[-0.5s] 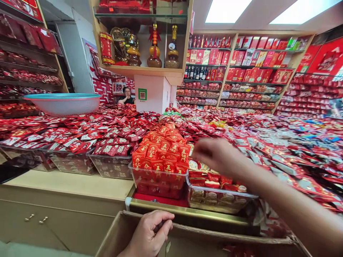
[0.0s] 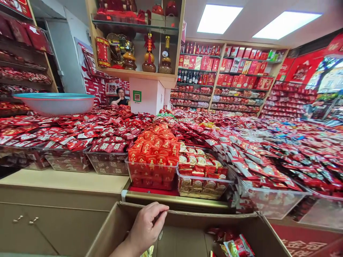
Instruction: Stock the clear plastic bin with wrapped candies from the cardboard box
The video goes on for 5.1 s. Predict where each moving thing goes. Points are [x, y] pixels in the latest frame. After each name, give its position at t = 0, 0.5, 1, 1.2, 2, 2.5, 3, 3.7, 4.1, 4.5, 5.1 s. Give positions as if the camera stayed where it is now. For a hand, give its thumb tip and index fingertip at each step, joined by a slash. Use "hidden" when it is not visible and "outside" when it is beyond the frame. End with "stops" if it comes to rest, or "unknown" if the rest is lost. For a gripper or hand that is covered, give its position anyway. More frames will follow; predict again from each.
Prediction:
red and gold wrapped candy: hidden [183, 251] [191, 231] [192, 236] [198, 155] hidden hidden hidden hidden hidden hidden
red and gold wrapped candy: hidden hidden [170, 228] [169, 229] [138, 188] [145, 193] [146, 194] [145, 194] [148, 198] [178, 218] [174, 206]
left hand: [166, 213]/[171, 212] [174, 229]/[180, 225] [182, 230]/[182, 220] [186, 235]/[184, 230] [151, 187]/[150, 186] [150, 191]/[151, 191] [150, 192]/[151, 191] [150, 192]/[152, 191] [160, 199]/[162, 194] [186, 229]/[186, 227] [174, 212]/[181, 209]

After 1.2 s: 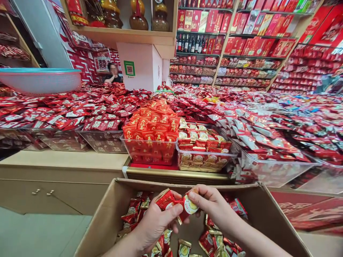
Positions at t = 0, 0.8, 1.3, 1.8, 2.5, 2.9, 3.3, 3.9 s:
red and gold wrapped candy: [188, 205] [197, 129] hidden hidden hidden hidden hidden hidden
red and gold wrapped candy: [166, 200] [134, 164] [142, 169] [143, 170] [142, 170] [145, 174] [175, 190] [170, 180]
left hand: [183, 204]/[181, 200] [146, 163]/[146, 162] [147, 167]/[148, 167] [148, 168]/[149, 167] [148, 168]/[149, 167] [157, 174]/[160, 170] [182, 199]/[183, 197] [171, 185]/[178, 182]
right hand: [188, 194]/[189, 205] [198, 134]/[200, 133] [189, 119]/[190, 119] [189, 121]/[185, 122] [191, 120]/[188, 122] [173, 171]/[167, 157] [179, 182]/[180, 191] [173, 199]/[171, 185]

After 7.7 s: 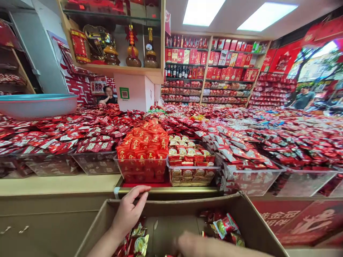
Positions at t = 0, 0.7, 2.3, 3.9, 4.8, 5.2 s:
red and gold wrapped candy: hidden hidden hidden hidden [169, 240] [163, 232]
left hand: [148, 194]/[151, 189] [167, 207]/[170, 207] [144, 191]/[146, 188] [148, 197]/[152, 193] [174, 218]/[183, 219] [168, 206]/[179, 213]

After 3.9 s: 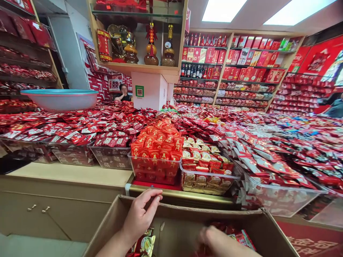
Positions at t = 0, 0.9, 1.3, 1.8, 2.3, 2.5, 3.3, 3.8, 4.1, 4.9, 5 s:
red and gold wrapped candy: hidden [182, 247] [176, 238] [169, 235] [150, 198] [150, 199] [150, 202] [164, 215] [147, 190] stops
left hand: [160, 198]/[163, 193] [188, 224]/[197, 227] [182, 211]/[193, 220] [178, 207]/[182, 224] [155, 184]/[157, 186] [156, 184]/[158, 187] [157, 186]/[157, 190] [165, 197]/[167, 194] [146, 181]/[147, 179] [147, 181]/[149, 180] [147, 181]/[149, 181]

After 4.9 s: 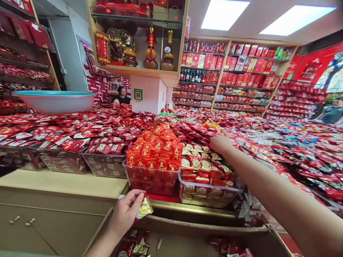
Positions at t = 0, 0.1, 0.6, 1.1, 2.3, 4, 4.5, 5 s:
red and gold wrapped candy: [144, 208] [145, 207] [144, 208] [165, 235] hidden hidden hidden hidden
left hand: [144, 195]/[146, 194] [144, 195]/[146, 194] [145, 194]/[147, 192] [163, 211]/[164, 202] [146, 199]/[148, 192] [156, 225]/[161, 213] [188, 244]/[191, 235] [178, 233]/[184, 239]
right hand: [214, 143]/[214, 145] [215, 143]/[214, 145] [194, 158]/[193, 160] [171, 219]/[175, 229] [214, 146]/[214, 149] outside [200, 233]/[198, 237] [198, 256]/[194, 253]

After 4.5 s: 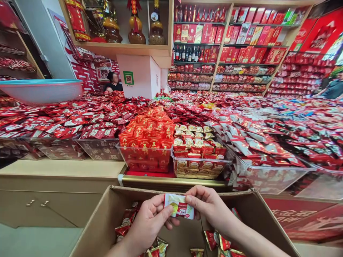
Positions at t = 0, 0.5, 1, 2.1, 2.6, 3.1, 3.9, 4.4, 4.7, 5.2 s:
white, green and red candy packet: [179, 206] [177, 207] [172, 212] [185, 187] hidden hidden hidden hidden hidden hidden
red and gold wrapped candy: hidden hidden hidden hidden hidden hidden hidden [166, 238] [169, 211] [173, 204]
left hand: [176, 206]/[180, 199] [166, 198]/[173, 202] [162, 197]/[169, 203] [160, 195]/[163, 192] [166, 239]/[172, 229] [161, 243]/[168, 230] unknown
right hand: [186, 197]/[186, 201] [184, 214]/[181, 212] [183, 218]/[178, 214] [202, 196]/[195, 195] [201, 125]/[202, 126] [205, 128]/[200, 127] unknown

